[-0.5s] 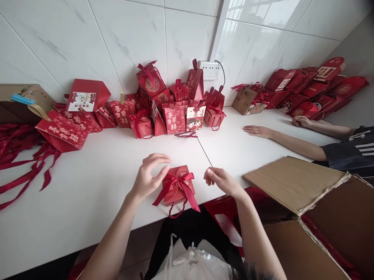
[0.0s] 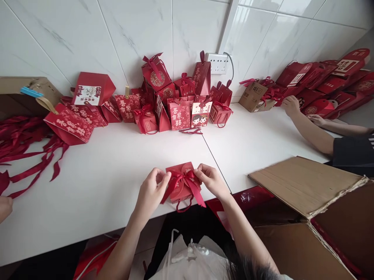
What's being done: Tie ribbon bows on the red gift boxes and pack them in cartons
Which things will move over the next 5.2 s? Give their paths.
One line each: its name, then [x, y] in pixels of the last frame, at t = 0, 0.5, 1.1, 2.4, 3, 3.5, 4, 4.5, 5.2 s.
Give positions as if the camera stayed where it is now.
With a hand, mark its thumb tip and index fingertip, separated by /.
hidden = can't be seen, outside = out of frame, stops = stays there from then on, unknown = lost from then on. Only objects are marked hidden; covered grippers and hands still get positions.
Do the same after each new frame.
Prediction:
red gift box with ribbon bow: [182, 182] [182, 179] [182, 180] [183, 179] [184, 180] [193, 179] [263, 199] outside outside
left hand: [171, 172]/[166, 180] [175, 167]/[169, 176] [171, 175]/[165, 186] [177, 189]/[172, 199] [158, 188]/[154, 194] [192, 188]/[193, 190] [268, 236]/[279, 250] [299, 191]/[282, 197] [348, 260]/[344, 260]
right hand: [194, 169]/[200, 178] [195, 172]/[200, 181] [196, 170]/[201, 180] [189, 199]/[194, 160] [191, 200]/[195, 159] [193, 201]/[211, 159] [250, 224]/[315, 192] outside unknown

